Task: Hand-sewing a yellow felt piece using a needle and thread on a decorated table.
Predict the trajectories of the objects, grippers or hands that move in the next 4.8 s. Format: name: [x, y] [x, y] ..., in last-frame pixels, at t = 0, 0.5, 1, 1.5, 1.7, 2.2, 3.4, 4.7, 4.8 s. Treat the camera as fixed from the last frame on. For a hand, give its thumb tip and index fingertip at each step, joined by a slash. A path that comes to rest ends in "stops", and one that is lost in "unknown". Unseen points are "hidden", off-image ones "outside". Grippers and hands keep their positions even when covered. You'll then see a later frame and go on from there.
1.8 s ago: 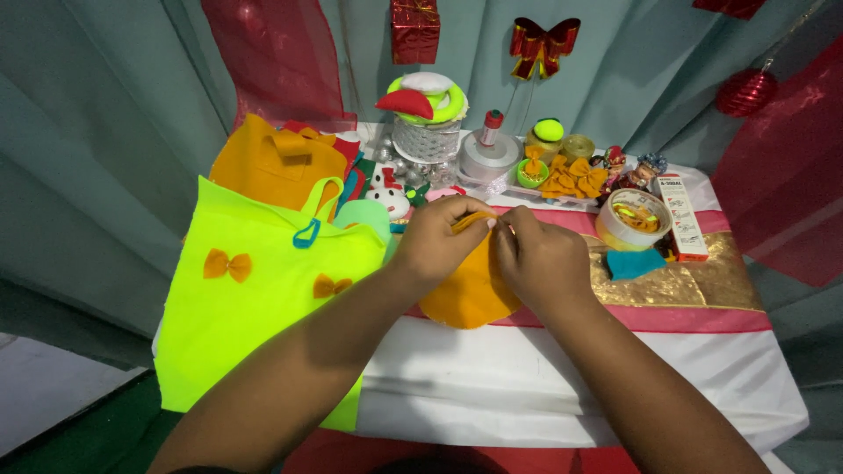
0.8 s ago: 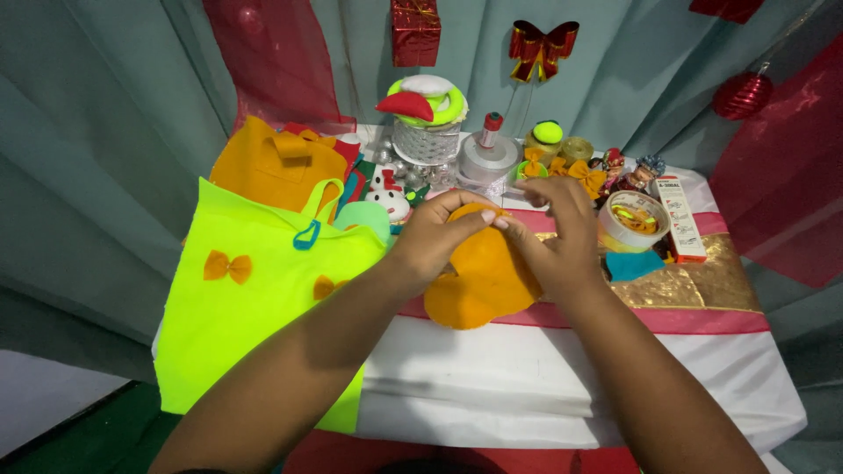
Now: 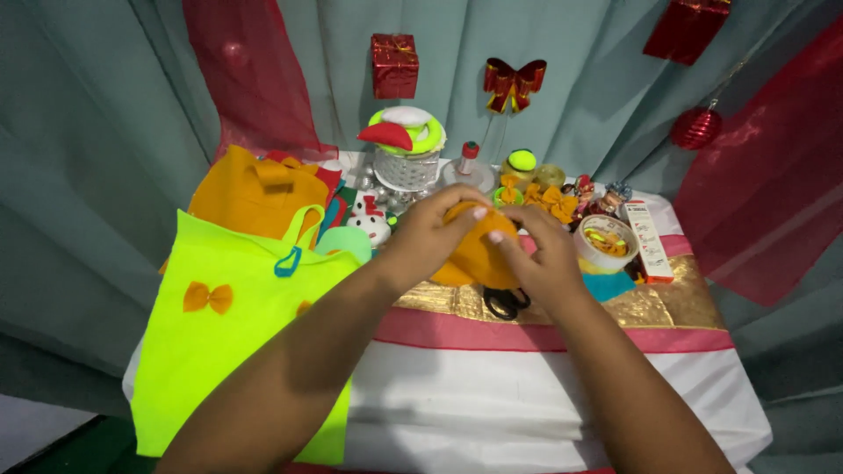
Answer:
yellow-orange felt piece: [474, 250] [462, 268] [467, 292] [451, 295] [451, 288] [446, 286] [445, 316] [452, 300] [452, 299]
sewing needle with white thread: [495, 213] [495, 216] [527, 222] [578, 197] [512, 222] [529, 216] [565, 204] [706, 192] [707, 191]
left hand: [480, 214]/[491, 206] [473, 222]/[481, 213] [484, 261]/[492, 241] [482, 258]/[490, 250] [476, 245]/[484, 236] [467, 240]/[478, 237] [487, 280]/[495, 276] [482, 250]/[485, 259] [483, 247]/[485, 256]
right hand: [491, 232]/[495, 209] [506, 213]/[481, 222] [552, 204]/[545, 204] [592, 193]/[593, 191] [525, 215]/[524, 213] [553, 211]/[543, 212] [569, 195]/[564, 196] [708, 193]/[707, 193] [710, 192]/[710, 191]

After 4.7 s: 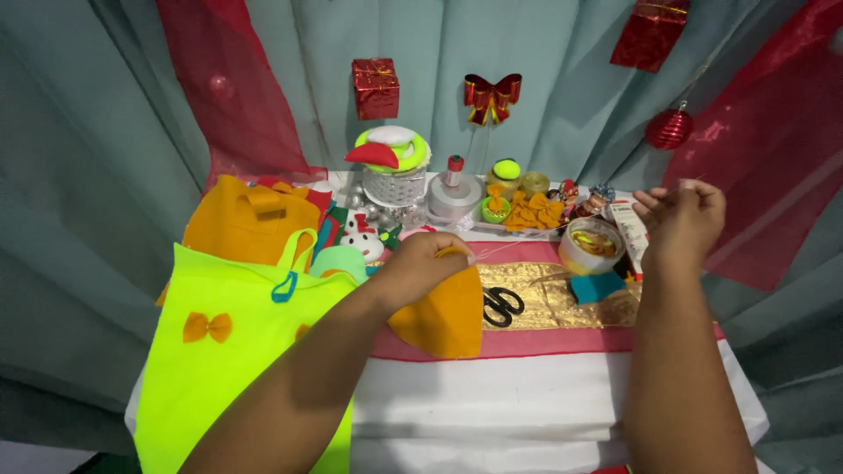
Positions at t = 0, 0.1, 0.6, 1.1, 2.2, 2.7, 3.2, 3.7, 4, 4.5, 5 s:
yellow-orange felt piece: [445, 308] [445, 307] [452, 309] [450, 313] [453, 289] [447, 276] [448, 277] [450, 277] [453, 280] [453, 278] [459, 272]
sewing needle with white thread: [682, 186] [683, 185] [694, 187] [706, 190] [567, 201] [469, 235] stops
left hand: [471, 257]/[475, 266] [471, 254]/[474, 263] [474, 258]/[484, 262] [474, 262]/[484, 267] [459, 242]/[466, 233] [457, 228]/[460, 221] [459, 234]/[464, 223] stops
right hand: [685, 186]/[684, 187] [686, 185]/[686, 184] [695, 194]/[700, 184] [709, 193]/[714, 187] [572, 202]/[570, 197] [476, 248]/[476, 239] [481, 245]/[477, 241] [476, 246]/[475, 239] [476, 245]/[476, 241] [472, 249]/[477, 222] [476, 246]/[482, 236]

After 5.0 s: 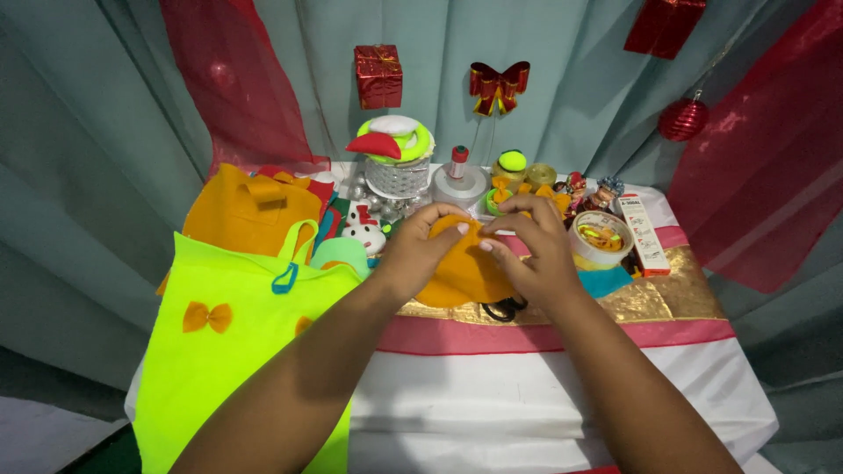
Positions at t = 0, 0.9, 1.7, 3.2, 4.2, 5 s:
yellow-orange felt piece: [464, 266] [454, 265] [472, 303] [486, 320] [484, 328] [469, 336]
sewing needle with white thread: [479, 233] [482, 241] [497, 236] [572, 186] [721, 164] [710, 165]
left hand: [464, 228]/[471, 214] [455, 220]/[456, 211] [481, 255]/[486, 243] [499, 292]/[504, 288] [497, 295]/[503, 294] [485, 298]/[502, 306]
right hand: [482, 239]/[488, 229] [484, 252]/[485, 249] [498, 231]/[489, 222] [586, 191]/[588, 193] [730, 166]/[724, 159] [721, 168]/[712, 164]

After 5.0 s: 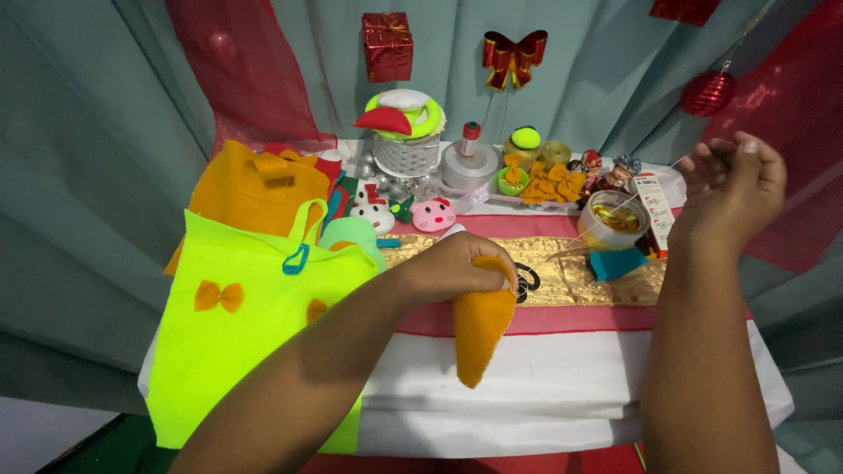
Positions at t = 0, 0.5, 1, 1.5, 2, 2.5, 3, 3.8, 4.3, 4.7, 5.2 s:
yellow-orange felt piece: [482, 320] [479, 314] [480, 315] [480, 319] [481, 322] [488, 294] [471, 236] [469, 225] [474, 236] stops
sewing needle with white thread: [739, 142] [754, 144] [776, 149] [786, 154] [798, 158] [729, 136] [496, 214] [496, 210] [494, 221] [505, 219] [504, 218]
left hand: [499, 281]/[516, 289] [516, 279]/[520, 279] [515, 276]/[523, 279] [513, 281]/[521, 286] [508, 282]/[521, 290] [497, 240]/[497, 249] [478, 199]/[480, 191] [483, 203]/[482, 190] [484, 209]/[490, 196] stops
right hand: [750, 145]/[740, 141] [762, 147]/[755, 143] [783, 154]/[777, 148] [790, 158]/[783, 150] [802, 164]/[793, 155] [734, 140]/[726, 135] [497, 212]/[490, 216] [508, 214]/[500, 224] [499, 222]/[509, 242] stops

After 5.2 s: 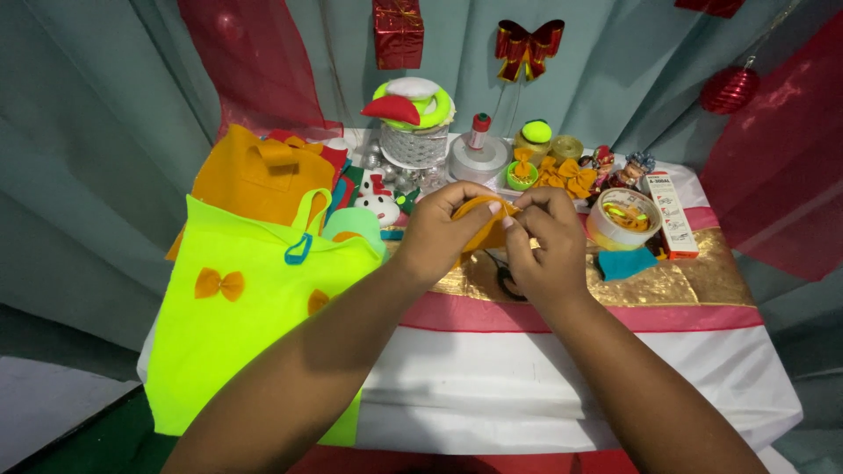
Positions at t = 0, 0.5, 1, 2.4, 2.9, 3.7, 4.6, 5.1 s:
yellow-orange felt piece: [483, 226] [484, 225] [486, 225] [484, 233] [475, 217] [466, 216] [471, 228] [494, 280]
sewing needle with white thread: [512, 212] [513, 214] [514, 213] [517, 206] [500, 210] [514, 212] [543, 211] [570, 180]
left hand: [496, 206]/[501, 193] [497, 206]/[500, 195] [498, 209]/[500, 197] [490, 197]/[494, 186] [497, 203]/[501, 193] [445, 169]/[449, 162] [444, 174]/[447, 171] [499, 229]/[508, 219]
right hand: [511, 214]/[517, 238] [512, 215]/[514, 238] [512, 215]/[515, 238] [519, 199]/[519, 213] [492, 220]/[497, 220] [526, 226]/[522, 202] [555, 210]/[560, 195] [578, 174]/[592, 165]

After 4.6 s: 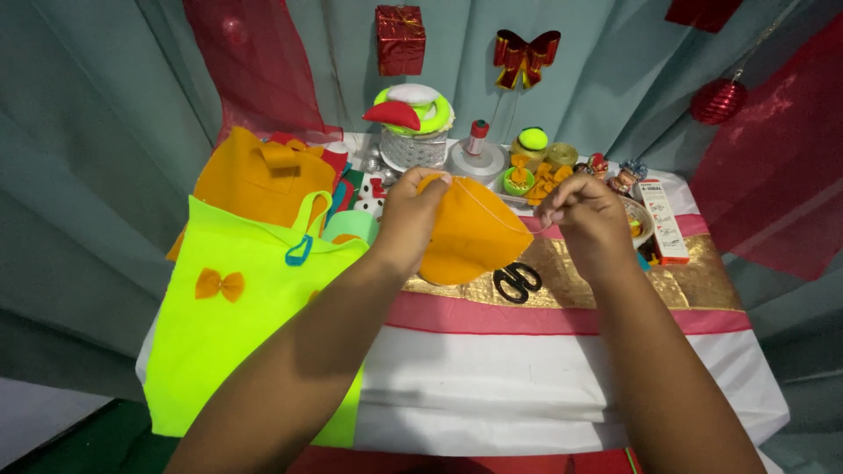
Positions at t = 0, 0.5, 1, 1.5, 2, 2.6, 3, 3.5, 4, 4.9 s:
yellow-orange felt piece: [470, 232] [493, 283] [492, 274] [495, 274] [495, 289] [490, 298] [486, 303] [485, 304] [495, 286] [475, 238]
sewing needle with white thread: [540, 216] [567, 186] [551, 200] [521, 203] [547, 186] [699, 168] [774, 169] [780, 169] [778, 157] [496, 217]
left hand: [444, 179]/[448, 176] [498, 233]/[507, 223] [494, 222]/[499, 211] [502, 230]/[510, 222] [510, 260]/[516, 233] [520, 271]/[525, 248] [520, 268]/[525, 248] [509, 266]/[528, 248] [509, 237]/[512, 231] [484, 207]/[490, 192]
right hand: [552, 215]/[557, 201] [575, 180]/[588, 172] [556, 204]/[548, 195] [535, 201]/[514, 205] [559, 184]/[557, 183] [707, 166]/[706, 166] [781, 171]/[781, 171] [786, 172]/[785, 170] [789, 157]/[800, 151] [503, 219]/[495, 225]

